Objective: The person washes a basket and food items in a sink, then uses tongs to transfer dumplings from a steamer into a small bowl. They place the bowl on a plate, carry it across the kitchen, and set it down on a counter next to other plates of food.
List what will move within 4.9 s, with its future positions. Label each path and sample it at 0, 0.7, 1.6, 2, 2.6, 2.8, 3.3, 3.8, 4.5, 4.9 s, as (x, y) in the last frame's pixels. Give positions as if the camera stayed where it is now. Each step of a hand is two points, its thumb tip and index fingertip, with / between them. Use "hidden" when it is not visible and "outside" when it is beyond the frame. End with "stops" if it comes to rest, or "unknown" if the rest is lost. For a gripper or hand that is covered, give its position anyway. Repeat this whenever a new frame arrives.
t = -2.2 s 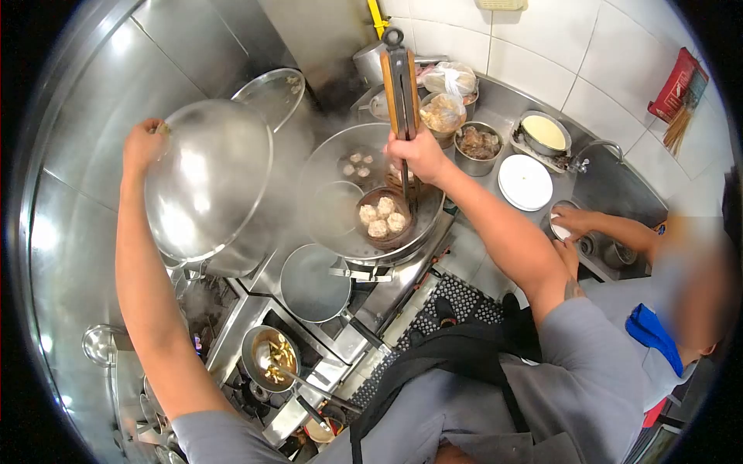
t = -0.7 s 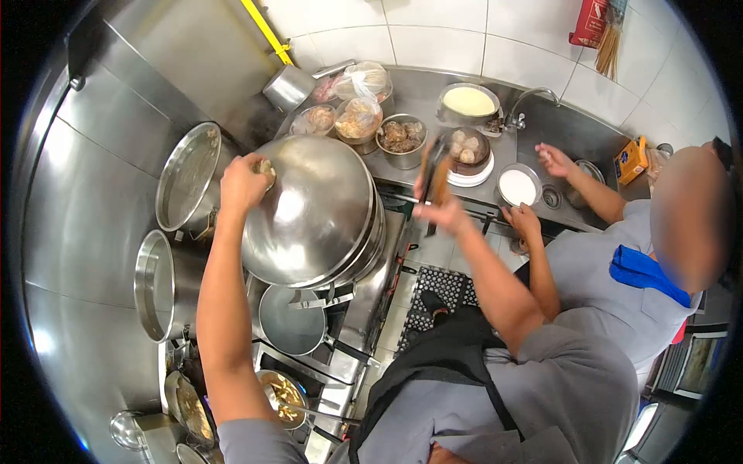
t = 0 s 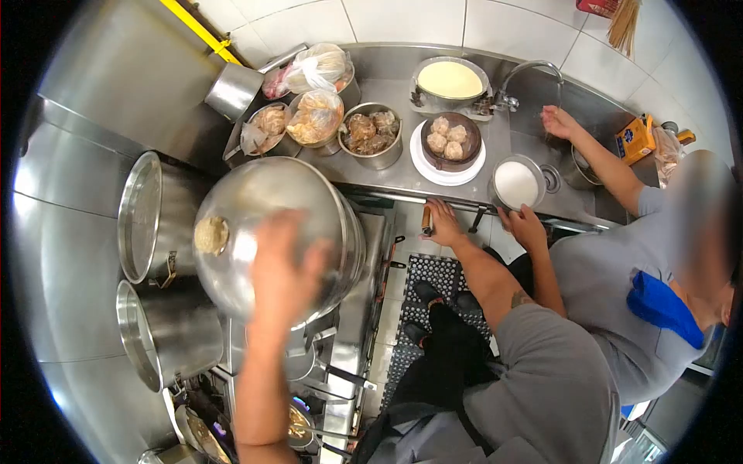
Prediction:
small brown basket of four dumplings: (450, 142) (451, 140) (443, 269) (506, 430) (639, 410) (650, 410) (660, 401) (679, 395) hidden hidden
small white plate: (447, 153) (448, 150) (436, 277) (500, 429) (634, 408) (647, 407) (657, 398) (678, 392) hidden hidden
left hand: (316, 242)/(299, 209) (422, 169)/(416, 170) (406, 297)/(399, 279) (460, 430)/(471, 407) (628, 396)/(634, 393) (645, 394)/(649, 392) (660, 382)/(660, 383) (683, 379)/(682, 382) unknown
right hand: (422, 238)/(427, 204) (450, 272)/(457, 251) (438, 313)/(442, 300) (498, 375)/(497, 371) (588, 443)/(586, 441) (631, 441)/(631, 441) (662, 409)/(660, 410) (679, 402)/(679, 403) unknown

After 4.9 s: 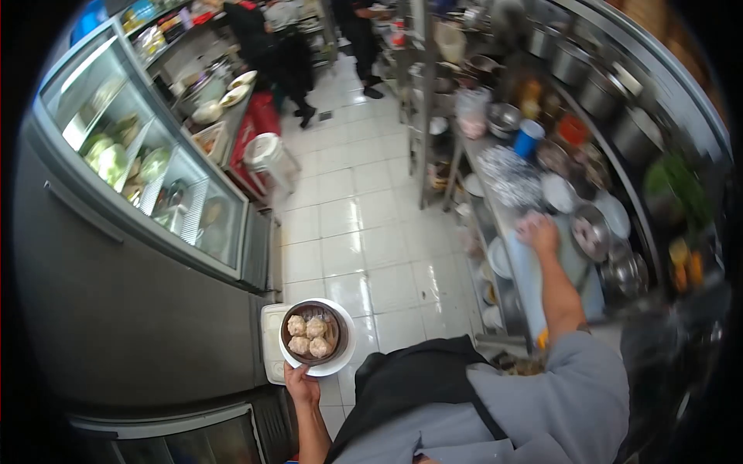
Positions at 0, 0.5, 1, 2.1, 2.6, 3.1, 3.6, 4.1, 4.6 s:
small brown basket of four dumplings: (313, 333) (254, 176) (251, 111) (238, 58) (249, 63) (248, 64) hidden hidden hidden
small white plate: (318, 338) (256, 181) (253, 115) (238, 60) (249, 65) (248, 66) hidden hidden hidden
left hand: (306, 369)/(296, 348) (247, 205)/(243, 195) (245, 130)/(242, 127) (232, 100)/(231, 102) (247, 105)/(247, 108) (270, 109)/(272, 113) (325, 145)/(329, 149) (390, 176)/(394, 176) (408, 235)/(410, 233)
right hand: (532, 226)/(539, 221) (522, 214)/(527, 205) (301, 113)/(300, 115) (248, 60)/(246, 60) (256, 65)/(256, 65) (260, 68)/(260, 70) (268, 131)/(269, 135) (257, 210)/(257, 211) (312, 344)/(312, 341)

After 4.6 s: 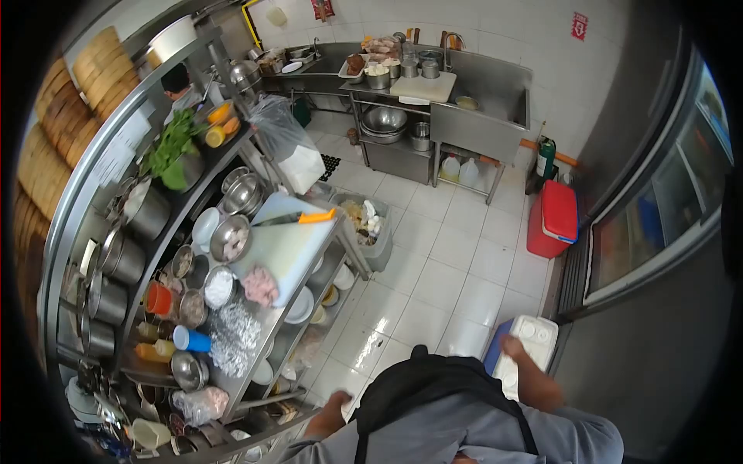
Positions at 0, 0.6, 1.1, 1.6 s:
left hand: (354, 388)/(350, 389) (383, 279)/(379, 286) (366, 158)/(365, 163) (345, 174)/(342, 182)
right hand: (502, 340)/(501, 345) (495, 210)/(498, 214) (420, 99)/(419, 101) (341, 76)/(338, 79)

